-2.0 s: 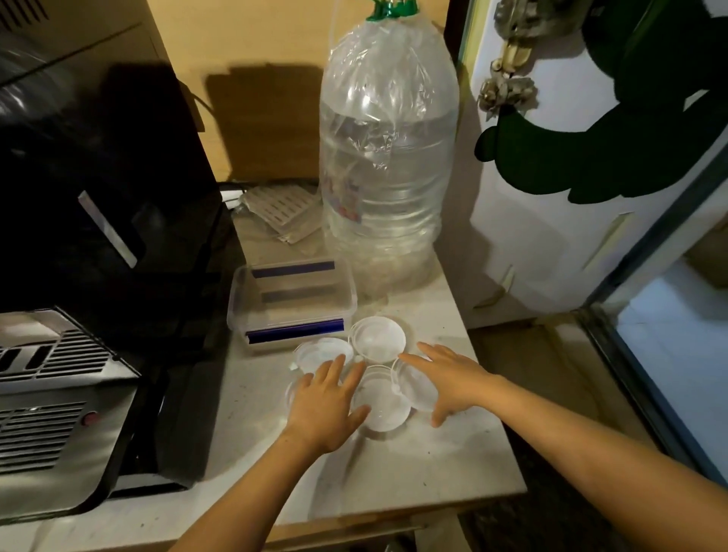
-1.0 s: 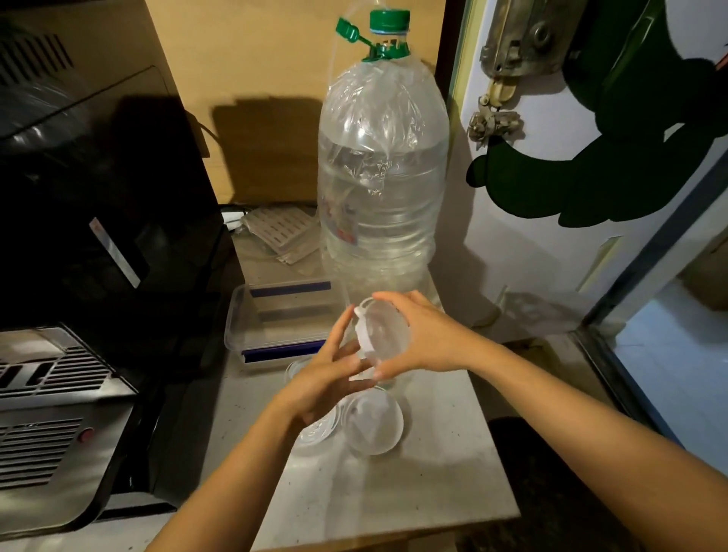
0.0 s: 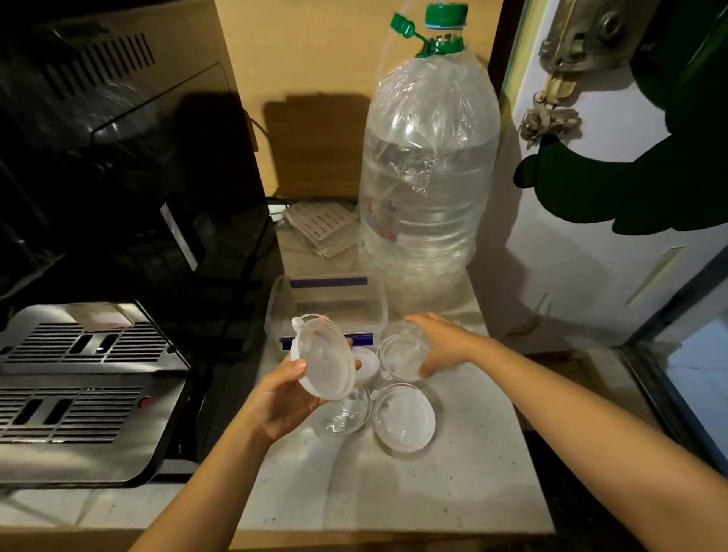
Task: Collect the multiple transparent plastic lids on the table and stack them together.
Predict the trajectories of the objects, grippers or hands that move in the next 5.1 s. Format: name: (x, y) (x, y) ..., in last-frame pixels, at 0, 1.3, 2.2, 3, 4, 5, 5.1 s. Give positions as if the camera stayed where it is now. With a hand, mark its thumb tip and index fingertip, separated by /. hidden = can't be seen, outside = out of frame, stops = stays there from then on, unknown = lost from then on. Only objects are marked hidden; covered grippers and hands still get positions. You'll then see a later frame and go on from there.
translucent round plastic lid: (323, 357) (343, 325) (325, 301) (339, 374) (336, 348) (311, 336) (302, 336)
translucent round plastic lid: (404, 354) (401, 297) (347, 300) (348, 369) (346, 343) hidden hidden
translucent round plastic lid: (404, 418) (404, 418) (404, 418) (394, 420) (388, 328) (327, 331) (314, 331)
left hand: (315, 373)/(342, 334) (337, 340)/(353, 314) (345, 313)/(362, 289) (347, 382)/(361, 348) (341, 354)/(361, 323) (324, 338)/(353, 318) (311, 341)/(334, 317)
right hand: (417, 375)/(404, 311) (398, 333)/(397, 259) (326, 333)/(337, 258) (386, 447)/(382, 373) (374, 365)/(377, 283) (326, 377)/(314, 281) (332, 373)/(316, 283)

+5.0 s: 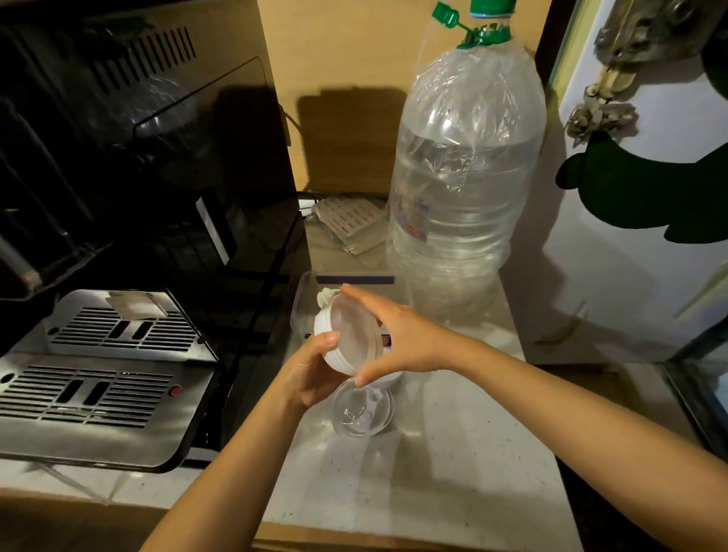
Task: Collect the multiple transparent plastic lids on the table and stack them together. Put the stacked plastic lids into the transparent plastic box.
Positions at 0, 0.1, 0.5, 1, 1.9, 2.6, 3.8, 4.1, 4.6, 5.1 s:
translucent round plastic lid: (338, 339) (329, 337) (299, 354) (293, 365) (323, 331) (337, 309) (337, 329) (312, 349) (298, 386) (299, 375)
translucent round plastic lid: (354, 333) (340, 333) (308, 349) (301, 359) (334, 324) hidden hidden hidden hidden hidden
translucent round plastic lid: (384, 373) (384, 373) (369, 369) (362, 367) (382, 296) (357, 301) (352, 323) (325, 344) (308, 382) (307, 372)
clear round plastic lid: (363, 409) (363, 409) (363, 409) (363, 409) (363, 409) (363, 409) (363, 409) (363, 409) (353, 411) (367, 377)
left hand: (351, 340)/(380, 320) (337, 342)/(360, 317) (304, 357)/(321, 328) (297, 370)/(315, 340) (330, 337)/(345, 316) (375, 320)/(365, 290) (373, 349)/(376, 313) (333, 364)/(333, 326) (308, 405)/(317, 363) (300, 392)/(319, 356)
right hand: (350, 379)/(342, 280) (356, 375)/(344, 282) (382, 394)/(353, 341) (372, 383)/(374, 375) (386, 325)/(401, 333) (338, 303)/(345, 308) (332, 337)/(332, 331) (351, 371)/(348, 346) (336, 441)/(354, 370) (359, 410)/(370, 350)

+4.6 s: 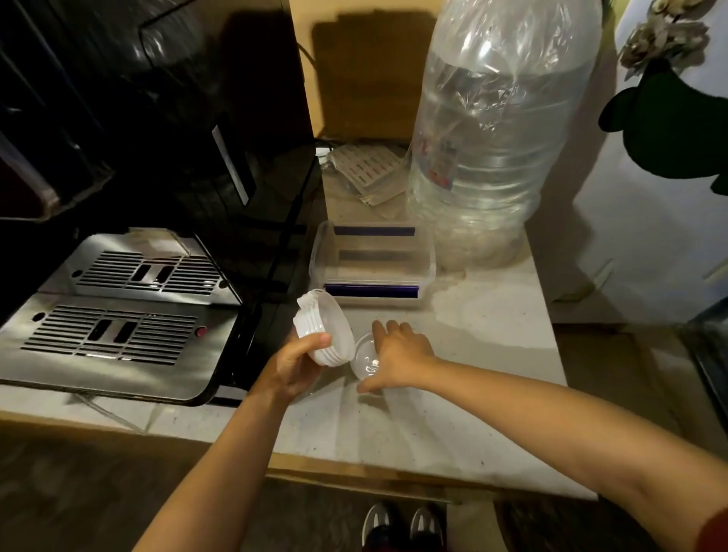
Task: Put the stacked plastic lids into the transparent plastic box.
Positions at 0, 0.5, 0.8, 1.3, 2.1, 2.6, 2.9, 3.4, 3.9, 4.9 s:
translucent round plastic lid: (322, 330) (323, 319) (345, 285) (392, 269) (387, 248) (384, 220) (386, 219) (384, 222) (382, 257) (387, 269)
translucent round plastic lid: (333, 326) (333, 315) (355, 281) hidden hidden hidden hidden hidden hidden hidden
clear round plastic lid: (373, 359) (389, 325) (407, 271) (407, 267) (397, 244) hidden hidden hidden hidden hidden
left hand: (334, 347)/(339, 309) (327, 334)/(341, 303) (347, 284)/(365, 265) (384, 251)/(418, 242) (379, 233)/(409, 227) (404, 249)/(363, 164) (397, 254)/(375, 167) (392, 249)/(373, 196) (395, 274)/(377, 234) (383, 281)/(381, 237)
right hand: (357, 386)/(373, 320) (380, 356)/(391, 299) (402, 311)/(398, 217) (413, 295)/(371, 215) (398, 281)/(378, 169) (397, 250)/(395, 146) (394, 250)/(375, 181) (389, 246)/(383, 197) (382, 279)/(383, 233) (401, 263)/(397, 243)

